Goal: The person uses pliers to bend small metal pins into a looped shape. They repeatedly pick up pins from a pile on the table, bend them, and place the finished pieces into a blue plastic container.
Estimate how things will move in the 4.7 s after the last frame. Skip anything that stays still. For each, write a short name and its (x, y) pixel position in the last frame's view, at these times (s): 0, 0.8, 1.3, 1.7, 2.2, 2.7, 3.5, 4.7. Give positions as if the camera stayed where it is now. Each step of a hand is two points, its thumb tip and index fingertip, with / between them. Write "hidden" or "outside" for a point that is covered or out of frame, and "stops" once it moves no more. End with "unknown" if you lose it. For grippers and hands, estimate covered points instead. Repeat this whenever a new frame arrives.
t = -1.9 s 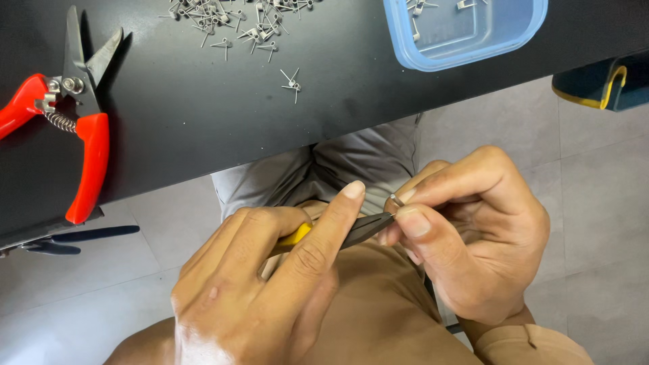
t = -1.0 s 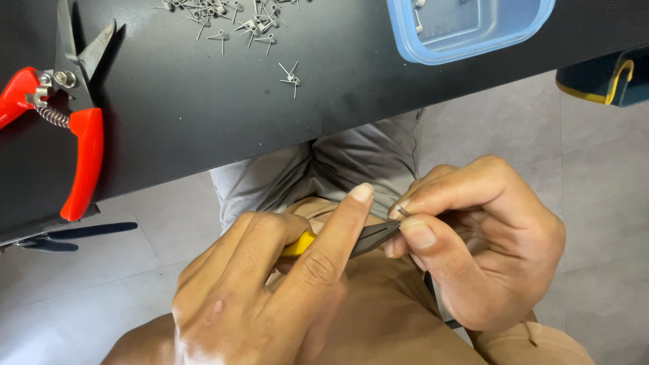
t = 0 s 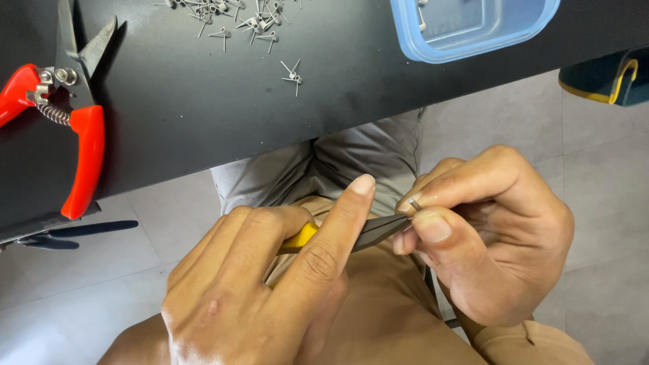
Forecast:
yellow-handled pliers: (335, 235) (337, 237) (338, 239) (338, 242) (313, 228) (324, 227) (335, 236) (333, 255)
black-handled metal rod tool: (421, 210) (423, 213) (424, 215) (423, 219) (423, 213) (416, 211) (418, 217) (444, 235)
small coiled metal pin: (417, 213) (418, 217) (418, 218) (418, 222) (418, 205) (409, 205) (412, 211) (441, 231)
left hand: (273, 222)/(361, 180) (274, 225)/(362, 182) (274, 225)/(366, 183) (272, 236)/(369, 184) (272, 221)/(337, 170) (288, 222)/(351, 176) (281, 240)/(358, 180) (331, 217)/(368, 199)
right hand: (425, 214)/(428, 208) (427, 213)/(430, 207) (429, 216)/(431, 209) (428, 218)/(433, 212) (446, 207)/(424, 193) (431, 212)/(415, 195) (429, 219)/(422, 196) (462, 238)/(453, 215)

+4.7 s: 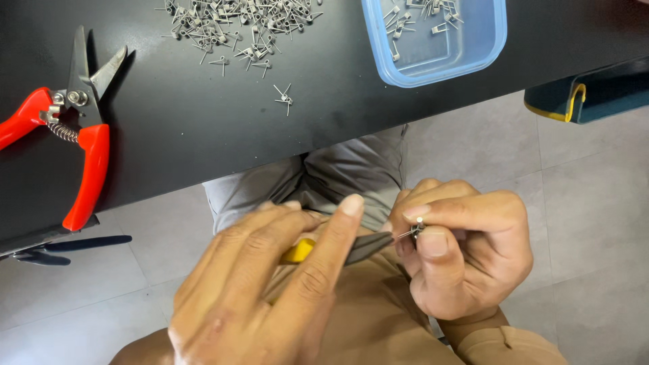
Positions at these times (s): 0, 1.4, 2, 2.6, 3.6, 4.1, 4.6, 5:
yellow-handled pliers: (322, 250) (249, 249) (224, 162) (234, 125) (276, 160) (268, 186) (224, 159) (220, 158)
black-handled metal rod tool: (419, 233) (365, 240) (486, 105) (325, 142) (325, 146) (325, 160) (321, 146) (334, 164)
small coiled metal pin: (416, 229) (329, 236) hidden hidden hidden hidden hidden hidden
small coiled metal pin: (283, 97) (283, 97) (283, 97) hidden (294, 117) (298, 134) (301, 119) (303, 146)
left hand: (320, 217)/(352, 201) (303, 240)/(300, 225) (241, 142)/(245, 128) (244, 107)/(241, 103) (272, 125)/(276, 129) (251, 147)/(281, 150) (265, 133)/(263, 101) (280, 143)/(274, 138)
right hand: (432, 233)/(426, 216) (348, 236)/(328, 233) (498, 106)/(491, 42) (329, 144)/(304, 108) (325, 141)/(297, 113) (319, 164)/(308, 136) (317, 144)/(307, 123) (318, 160)/(321, 145)

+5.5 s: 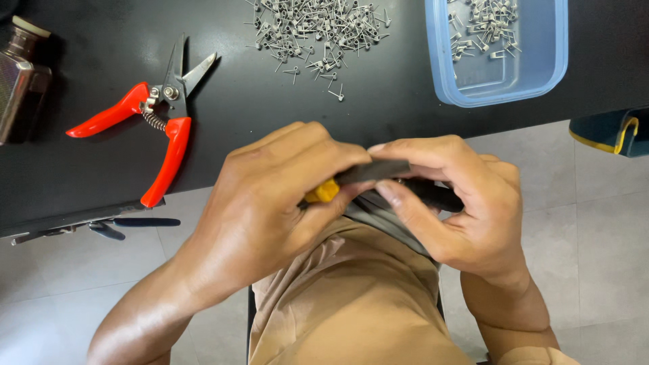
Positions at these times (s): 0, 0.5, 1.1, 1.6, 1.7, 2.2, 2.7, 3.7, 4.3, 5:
yellow-handled pliers: (333, 187) (350, 197) (360, 226) (352, 218) (347, 217) (358, 207) (362, 227) (361, 211) (336, 167) (338, 152)
black-handled metal rod tool: (421, 191) (446, 187) (454, 201) (437, 197) (438, 190) (438, 201) (451, 208) (457, 198) (495, 152) (414, 187)
small coiled metal pin: (392, 156) (410, 156) (430, 177) (429, 176) (434, 167) (433, 177) (446, 188) (449, 182) (491, 139) hidden
small coiled metal pin: (340, 96) (340, 96) (340, 96) (340, 96) (340, 96) (340, 96) (340, 96) (340, 96) (340, 96) (390, 149)
left hand: (362, 177)/(364, 166) (350, 191)/(376, 151) (362, 219)/(387, 178) (363, 208)/(380, 170) (359, 204)/(372, 165) (348, 192)/(391, 161) (362, 207)/(399, 182) (342, 199)/(390, 168) (342, 156)/(353, 117) (394, 151)/(389, 157)
right hand: (381, 182)/(384, 151) (417, 158)/(427, 151) (439, 186)/(452, 175) (444, 190)/(437, 177) (452, 186)/(434, 167) (450, 182)/(445, 180) (459, 181)/(448, 198) (465, 180)/(470, 179) (510, 135)/(504, 150) (409, 161)/(404, 160)

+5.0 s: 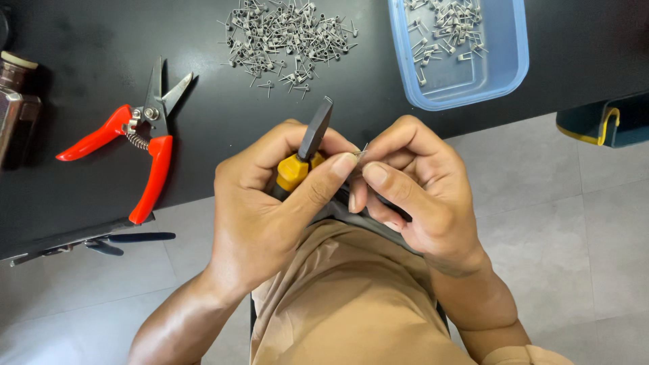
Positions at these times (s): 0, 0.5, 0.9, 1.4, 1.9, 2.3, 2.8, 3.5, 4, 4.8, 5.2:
yellow-handled pliers: (298, 164) (312, 190) (320, 203) (334, 227) (319, 225) (332, 215) (333, 240) (328, 222) (273, 143) (268, 136) (233, 211)
black-handled metal rod tool: (381, 193) (412, 172) (414, 179) (420, 196) (411, 196) (409, 206) (424, 212) (429, 199) (471, 129) (343, 156) (344, 204)
small coiled metal pin: (360, 156) (379, 150) (381, 157) (403, 176) (401, 172) (400, 183) (414, 189) (411, 182) (466, 105) hidden hidden
left hand: (351, 161)/(349, 166) (337, 176)/(335, 130) (324, 191)/(343, 148) (334, 211)/(356, 174) (331, 208)/(342, 172) (323, 201)/(360, 168) (326, 212)/(364, 189) (314, 209)/(356, 167) (281, 130)/(295, 96) (276, 129)/(272, 116) (289, 181)/(283, 179)
right hand: (373, 168)/(371, 166) (386, 151)/(391, 141) (386, 160)/(401, 146) (414, 181)/(422, 167) (416, 188)/(408, 169) (423, 191)/(421, 182) (423, 178)/(409, 199) (420, 183)/(430, 178) (480, 118)/(472, 109) (345, 156)/(326, 132) (344, 185)/(313, 171)

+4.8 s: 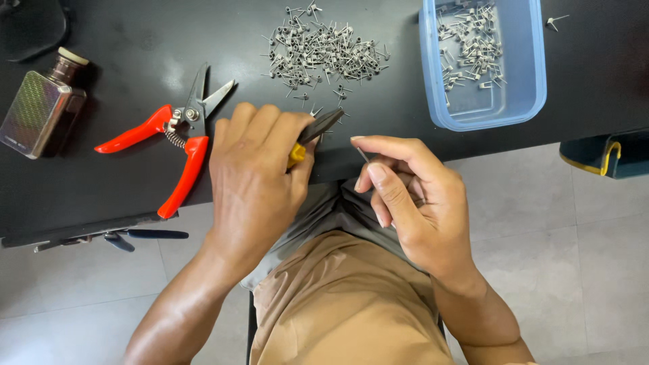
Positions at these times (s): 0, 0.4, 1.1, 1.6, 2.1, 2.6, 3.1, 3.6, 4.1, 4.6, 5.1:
yellow-handled pliers: (301, 145) (280, 209) (333, 213) (342, 229) (340, 224) (351, 219) (356, 240) (352, 223) (347, 223) (316, 148) (308, 153)
black-handled metal rod tool: (373, 167) (376, 212) (422, 194) (425, 201) (409, 202) (424, 211) (441, 219) (438, 201) (446, 199) (414, 164) (375, 174)
small coiled metal pin: hidden (345, 182) (390, 168) (407, 183) (403, 183) (419, 191) (433, 200) (430, 188) (436, 192) hidden hidden
left hand: (309, 139)/(308, 126) (334, 185)/(328, 183) (340, 204)/(355, 163) (338, 215)/(362, 180) (354, 213)/(360, 176) (342, 207)/(381, 176) (357, 221)/(389, 196) (345, 204)/(380, 174) (342, 206)/(375, 173) (310, 148)/(323, 132) (329, 140)/(320, 137)
right hand: (377, 168)/(358, 145) (378, 194)/(348, 179) (397, 179)/(411, 163) (416, 190)/(420, 177) (418, 192)/(409, 183) (435, 195)/(433, 192) (446, 193)/(434, 204) (439, 187)/(448, 186) (454, 187)/(454, 189) (417, 162)/(405, 138) (381, 171)/(360, 141)

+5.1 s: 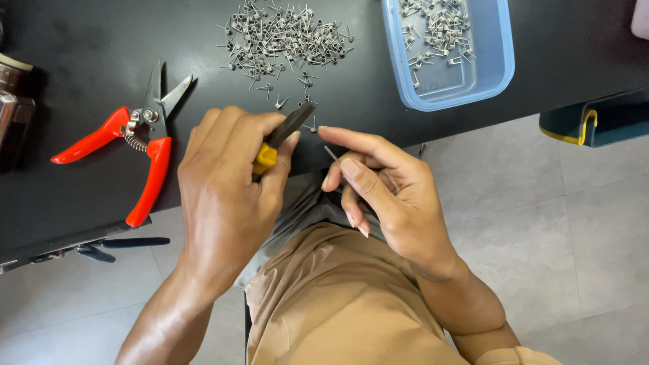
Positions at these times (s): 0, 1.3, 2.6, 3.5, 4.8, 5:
yellow-handled pliers: (271, 149) (295, 192) (300, 205) (308, 229) (311, 239) (316, 219)
black-handled metal rod tool: (343, 165) (371, 189) (391, 185) (398, 215) (401, 204) (396, 200)
small coiled metal pin: hidden (350, 174) (357, 164) (383, 193) (393, 183) (392, 182)
left hand: (291, 134)/(281, 131) (343, 180)/(343, 180) (306, 198)/(323, 155) (316, 213)/(334, 180) (307, 212)/(341, 184) (308, 201)/(341, 169)
right hand: (347, 162)/(326, 132) (365, 187)/(356, 166) (362, 168)/(375, 157) (399, 190)/(395, 192) (401, 172)/(390, 192) (402, 174)/(398, 175)

